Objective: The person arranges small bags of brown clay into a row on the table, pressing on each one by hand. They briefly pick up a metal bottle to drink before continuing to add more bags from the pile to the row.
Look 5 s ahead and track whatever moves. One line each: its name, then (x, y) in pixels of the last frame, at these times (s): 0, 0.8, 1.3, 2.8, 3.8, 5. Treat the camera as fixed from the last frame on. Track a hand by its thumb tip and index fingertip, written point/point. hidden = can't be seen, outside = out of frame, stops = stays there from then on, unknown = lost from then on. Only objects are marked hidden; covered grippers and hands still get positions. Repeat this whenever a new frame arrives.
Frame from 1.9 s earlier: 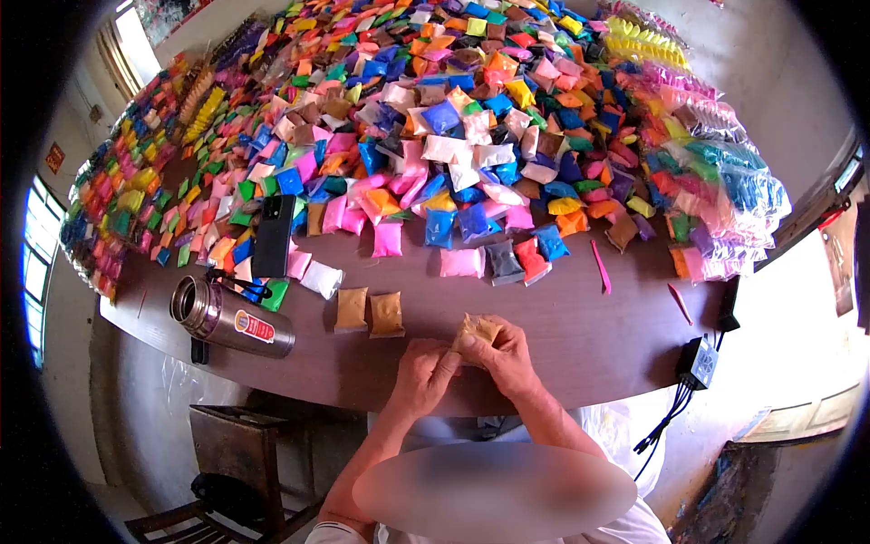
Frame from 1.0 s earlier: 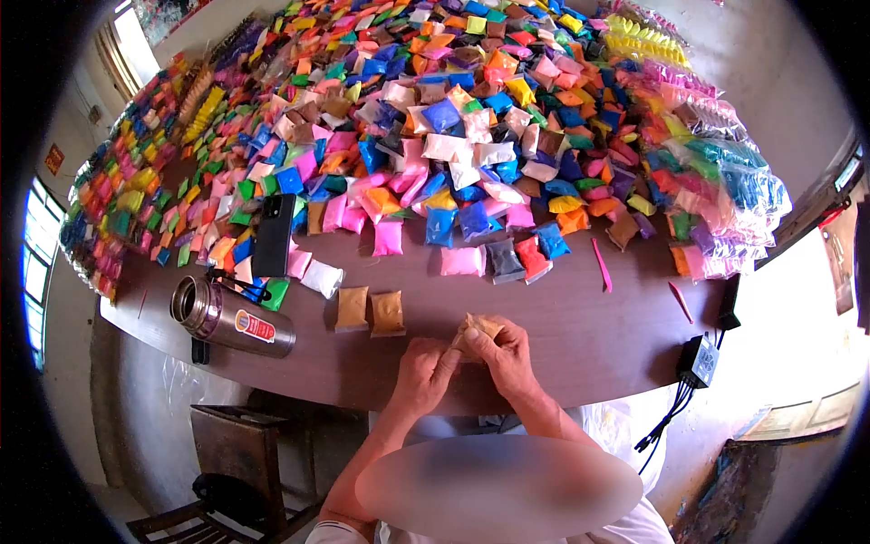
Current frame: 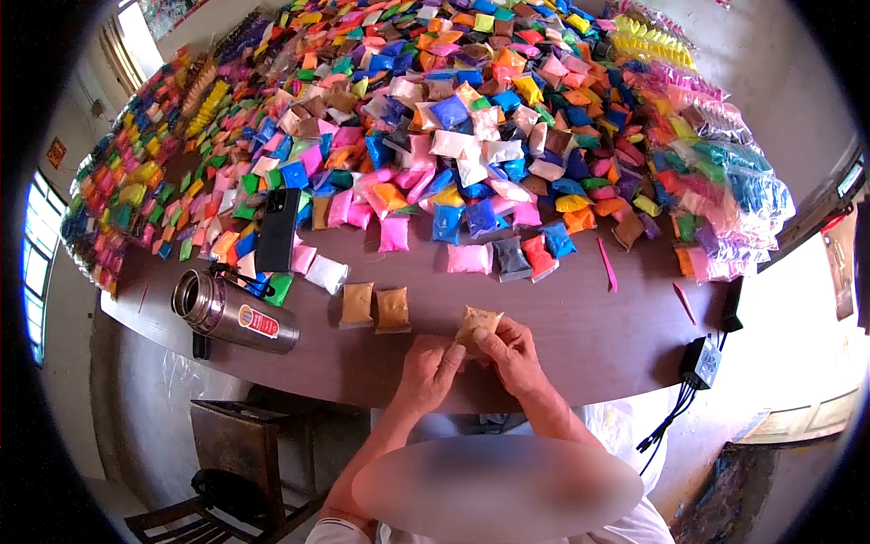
small bag of brown clay: (477, 328) (477, 325) (427, 306) stops
small bag of brown clay: (628, 230) (628, 230) (628, 230) (634, 230) (481, 335) (484, 337)
left hand: (458, 346)/(457, 359) (467, 348)/(457, 364) (472, 362)/(460, 367) (477, 357)/(464, 367) (473, 353)/(463, 358) (478, 359)/(463, 360)
right hand: (476, 334)/(467, 326) (478, 321)/(469, 310) (429, 307)/(435, 277) (623, 233)/(643, 227) (483, 351)/(472, 334) (485, 338)/(476, 333)

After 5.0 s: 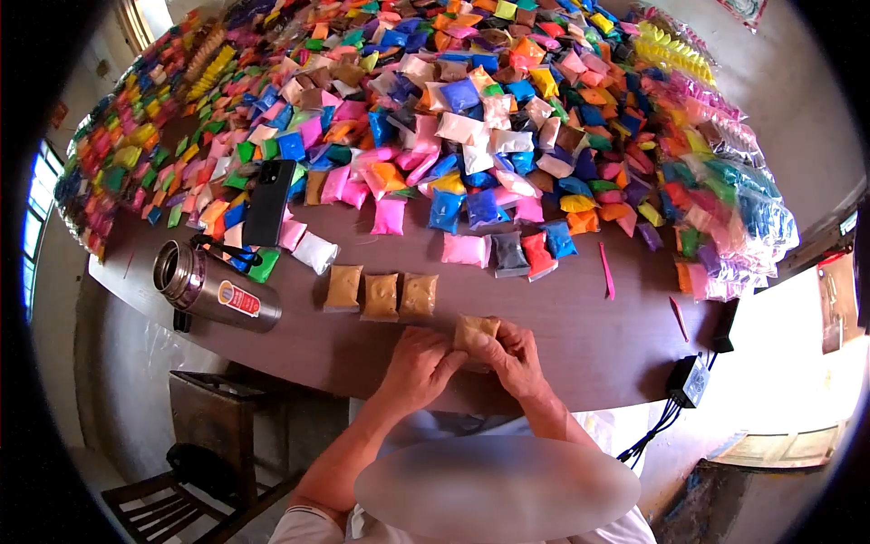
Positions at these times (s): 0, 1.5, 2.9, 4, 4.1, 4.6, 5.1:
small bag of brown clay: (474, 335) (470, 333) (475, 334) (461, 300) (459, 298) (450, 300) (434, 297)
right hand: (476, 337)/(466, 330) (467, 343)/(470, 326) (469, 344)/(462, 336) (462, 306)/(475, 277) (459, 305)/(476, 272) (452, 304)/(456, 279) (437, 296)/(440, 275)

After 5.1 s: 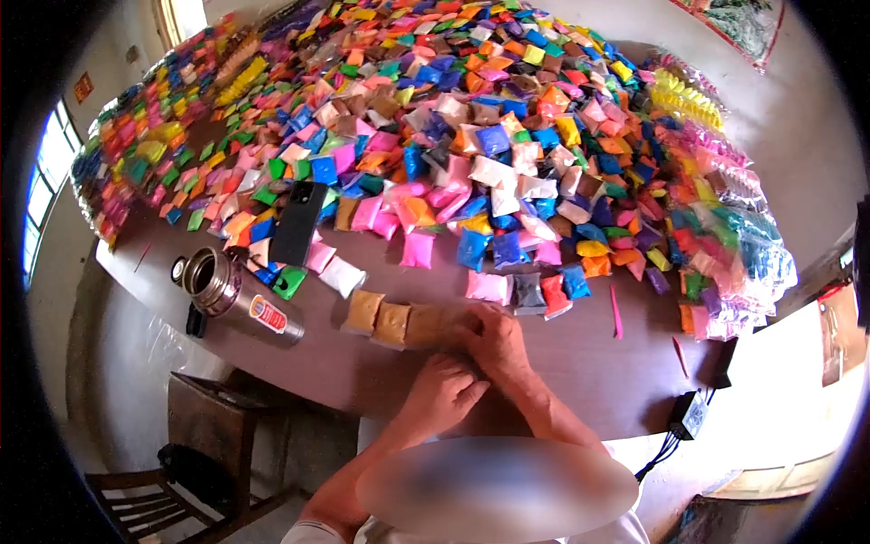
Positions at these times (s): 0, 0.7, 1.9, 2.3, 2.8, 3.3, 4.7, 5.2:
small bag of brown clay: hidden hidden (627, 289) (548, 344) (503, 366) (491, 371) (494, 367) (493, 376)
right hand: (460, 329)/(465, 309) (667, 254)/(665, 244) (646, 282)/(629, 269) (555, 336)/(534, 332) (503, 369)/(490, 360) (497, 371)/(487, 363) (498, 366)/(484, 358) (508, 378)/(492, 348)

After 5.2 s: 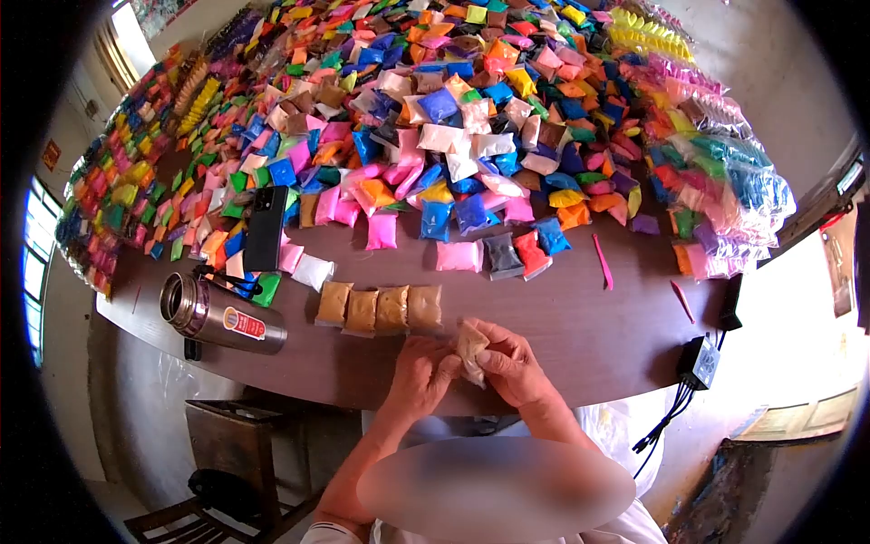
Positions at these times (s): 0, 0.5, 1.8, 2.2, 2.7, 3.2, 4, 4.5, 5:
small bag of brown clay: (470, 350) (475, 344) (475, 344) (478, 342) (459, 308) (450, 306) hidden hidden hidden
small bag of brown clay: (307, 209) (307, 209) (307, 209) (307, 209) (307, 209) (307, 209) (305, 207) (373, 244) (459, 290)
right hand: (484, 350)/(466, 320) (467, 352)/(474, 340) (472, 338)/(462, 338) (474, 339)/(461, 336) (456, 314)/(470, 279) (452, 305)/(452, 297) (279, 232)/(288, 194) (298, 214)/(308, 194) (461, 259)/(451, 263)

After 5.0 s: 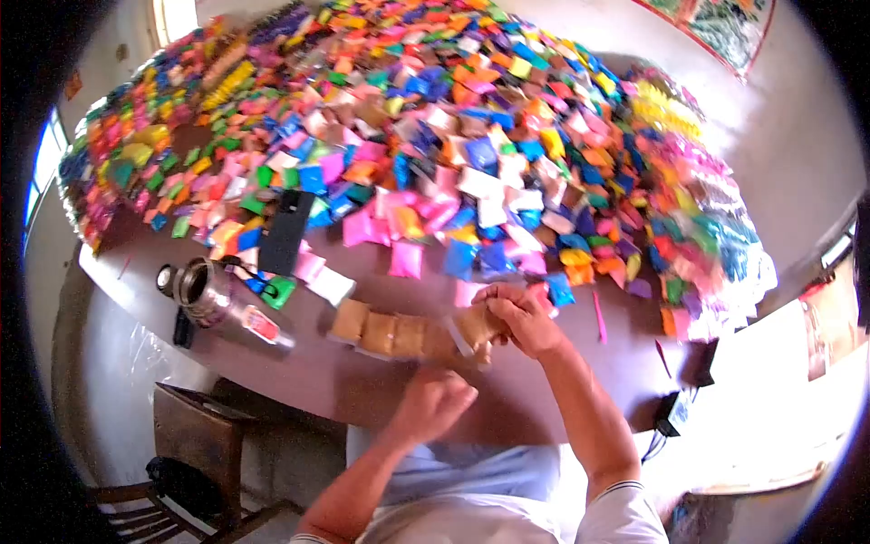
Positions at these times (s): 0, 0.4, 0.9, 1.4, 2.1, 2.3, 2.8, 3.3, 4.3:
small bag of brown clay: (474, 326) (488, 385) (488, 380) (485, 375) (491, 378) (490, 380) (493, 385) (490, 378) (509, 348)
right hand: (489, 300)/(477, 302) (504, 370)/(495, 362) (491, 382)/(481, 374) (483, 388)/(473, 379) (485, 382)/(476, 374) (508, 377)/(488, 369) (499, 383)/(491, 378) (495, 385)/(486, 376) (521, 346)/(530, 340)

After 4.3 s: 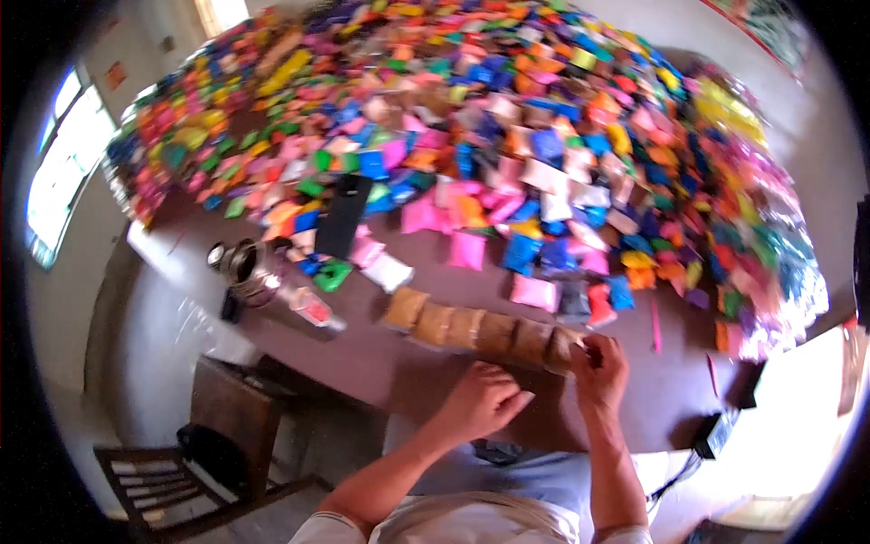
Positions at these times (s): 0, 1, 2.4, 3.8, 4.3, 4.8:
stainless steel bottle: (285, 290) (303, 289) (290, 528) outside hidden outside
left hand: (526, 397)/(510, 401) (528, 392)/(528, 383) (484, 418)/(480, 411) (482, 423)/(474, 417) (481, 436)/(472, 431) (399, 467)/(395, 466)
right hand: (576, 349)/(585, 343) (281, 339)/(297, 268) outside unknown

